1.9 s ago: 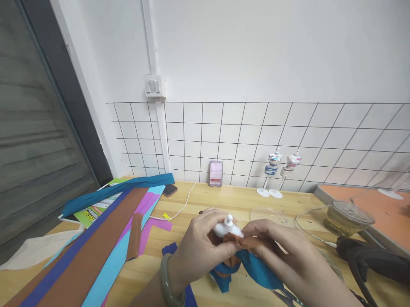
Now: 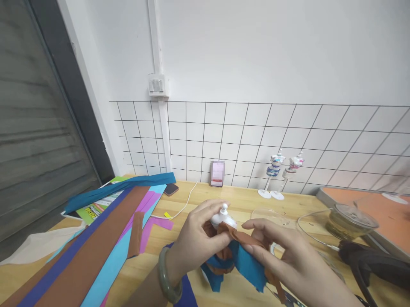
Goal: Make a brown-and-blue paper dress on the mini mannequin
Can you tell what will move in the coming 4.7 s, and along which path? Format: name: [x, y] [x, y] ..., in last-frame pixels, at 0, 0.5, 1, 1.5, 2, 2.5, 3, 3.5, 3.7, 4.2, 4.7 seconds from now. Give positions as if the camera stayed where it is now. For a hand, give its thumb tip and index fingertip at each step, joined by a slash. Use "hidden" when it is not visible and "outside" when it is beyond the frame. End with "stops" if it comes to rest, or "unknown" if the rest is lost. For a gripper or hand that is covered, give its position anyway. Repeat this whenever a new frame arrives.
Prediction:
mini mannequin in brown-and-blue paper dress: [221, 252] [218, 255] [225, 262] [225, 277] [226, 283] [226, 284] [232, 286] [236, 275] [234, 272] [234, 271] [234, 269]
left hand: [232, 232]/[232, 206] [231, 234]/[224, 203] [226, 254]/[222, 206] [222, 299]/[226, 208] outside/[229, 206] outside/[228, 205] outside/[228, 201] [231, 279]/[231, 200] [236, 285]/[232, 198] [243, 273]/[238, 200] [234, 272]/[234, 203]
right hand: [247, 243]/[240, 232] [249, 245]/[246, 248] [258, 251]/[246, 252] [254, 265]/[249, 266] [246, 270]/[244, 266] [236, 275]/[234, 267] [239, 285]/[225, 241] [251, 257]/[237, 235] [254, 251]/[238, 223] [252, 251]/[239, 228] [253, 253]/[236, 226]

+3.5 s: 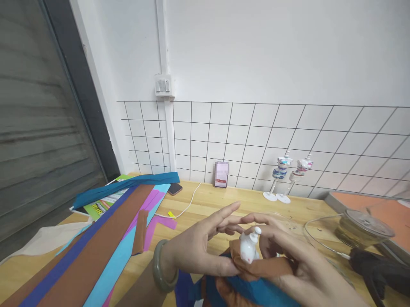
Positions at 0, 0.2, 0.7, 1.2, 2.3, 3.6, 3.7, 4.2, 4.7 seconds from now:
mini mannequin in brown-and-blue paper dress: [242, 278] [240, 275] [240, 274] [240, 272] [240, 265] [238, 266] stops
left hand: [237, 282]/[238, 202] [243, 288]/[238, 200] [250, 277]/[245, 202] [240, 274]/[241, 204] [225, 243]/[230, 255] [225, 235]/[242, 228] [228, 230]/[242, 229] [226, 235]/[241, 231] [243, 261]/[246, 225]
right hand: [258, 260]/[244, 237] [261, 255]/[244, 225] [259, 254]/[245, 230] [260, 256]/[242, 228] [256, 234]/[251, 226] [253, 245]/[246, 236] [254, 247]/[247, 241] [256, 247]/[248, 242] [257, 247]/[244, 229]

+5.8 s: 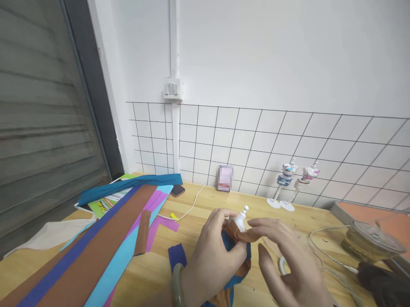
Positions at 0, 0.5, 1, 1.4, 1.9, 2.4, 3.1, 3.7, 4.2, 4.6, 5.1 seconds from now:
mini mannequin in brown-and-blue paper dress: [234, 258] [245, 265] [237, 266] [232, 259] [241, 263] [241, 264] [235, 271] [228, 278] [224, 286] [223, 286] [219, 287]
left hand: [240, 239]/[241, 221] [257, 260]/[258, 232] [253, 241]/[237, 221] [238, 222]/[226, 205] [244, 231]/[234, 221] [245, 232]/[233, 221] [235, 250]/[229, 229] [215, 255]/[223, 235] [209, 259]/[227, 239] [213, 258]/[236, 230] [217, 260]/[235, 208]
right hand: [264, 246]/[251, 234] [264, 230]/[257, 223] [263, 233]/[255, 221] [257, 246]/[245, 224] [261, 245]/[248, 234] [266, 248]/[255, 238] [257, 249]/[246, 245] [253, 267]/[236, 261] [249, 269]/[240, 266] [246, 265]/[236, 256] [236, 269]/[218, 249]

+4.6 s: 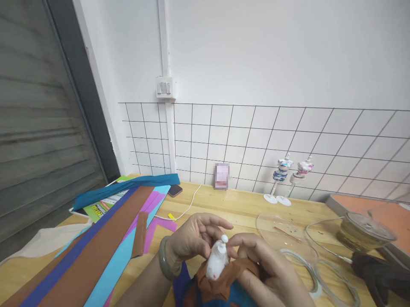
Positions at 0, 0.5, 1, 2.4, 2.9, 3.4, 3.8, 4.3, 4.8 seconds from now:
mini mannequin in brown-and-blue paper dress: [217, 285] [213, 285] [214, 266] [219, 251] [219, 251] [217, 250] [214, 247] stops
left hand: [206, 257]/[230, 228] [211, 259]/[230, 205] [208, 215]/[225, 208] [229, 223]/[222, 200] [229, 224]/[225, 204] [225, 222]/[223, 203] [221, 217]/[221, 201] [217, 212]/[217, 198] [217, 211]/[217, 198]
right hand: [240, 263]/[230, 254] [230, 267]/[212, 248] [230, 244]/[223, 237] [251, 235]/[245, 230] [251, 232]/[244, 223] [250, 234]/[241, 230] [251, 235]/[240, 229] [253, 229]/[246, 226] [254, 230]/[246, 225]

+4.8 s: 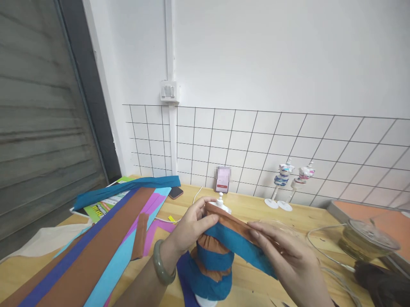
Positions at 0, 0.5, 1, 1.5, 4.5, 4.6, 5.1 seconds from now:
mini mannequin in brown-and-blue paper dress: [215, 249] [215, 250] [216, 254] [217, 255] [207, 276] [208, 272] [236, 277]
left hand: [220, 215]/[219, 201] [219, 219]/[220, 204] [220, 215]/[222, 209] [222, 219]/[222, 210] [203, 232]/[237, 222] [202, 223]/[233, 215] [239, 244]/[246, 220]
right hand: [257, 235]/[248, 229] [263, 240]/[252, 240] [260, 236]/[251, 240] [259, 232]/[251, 235] [233, 284]/[233, 261] [237, 305]/[233, 248] [256, 242]/[243, 237]

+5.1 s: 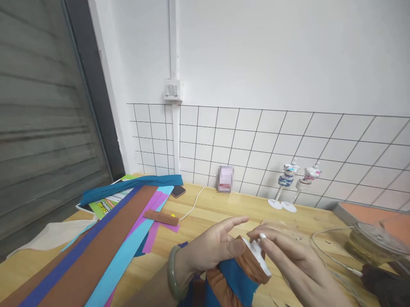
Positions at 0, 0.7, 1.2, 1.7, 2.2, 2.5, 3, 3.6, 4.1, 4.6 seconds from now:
mini mannequin in brown-and-blue paper dress: [238, 276] [267, 281] [263, 273] [256, 271] [250, 265] [245, 261] [233, 256] stops
left hand: [242, 244]/[249, 220] [241, 225]/[244, 218] [255, 247]/[255, 245] [249, 238]/[250, 237] [268, 284]/[253, 239] [263, 269]/[251, 239] [244, 255]/[241, 227] [239, 253]/[241, 221] [236, 237]/[250, 225] [240, 242]/[253, 226]
right hand: [259, 242]/[246, 237] [283, 241]/[276, 254] [290, 235]/[284, 243] [281, 232]/[275, 243] [272, 237]/[269, 243] [272, 239]/[263, 236] [251, 252]/[252, 259] [251, 246]/[252, 251] [250, 247]/[250, 250] [252, 246]/[249, 248]

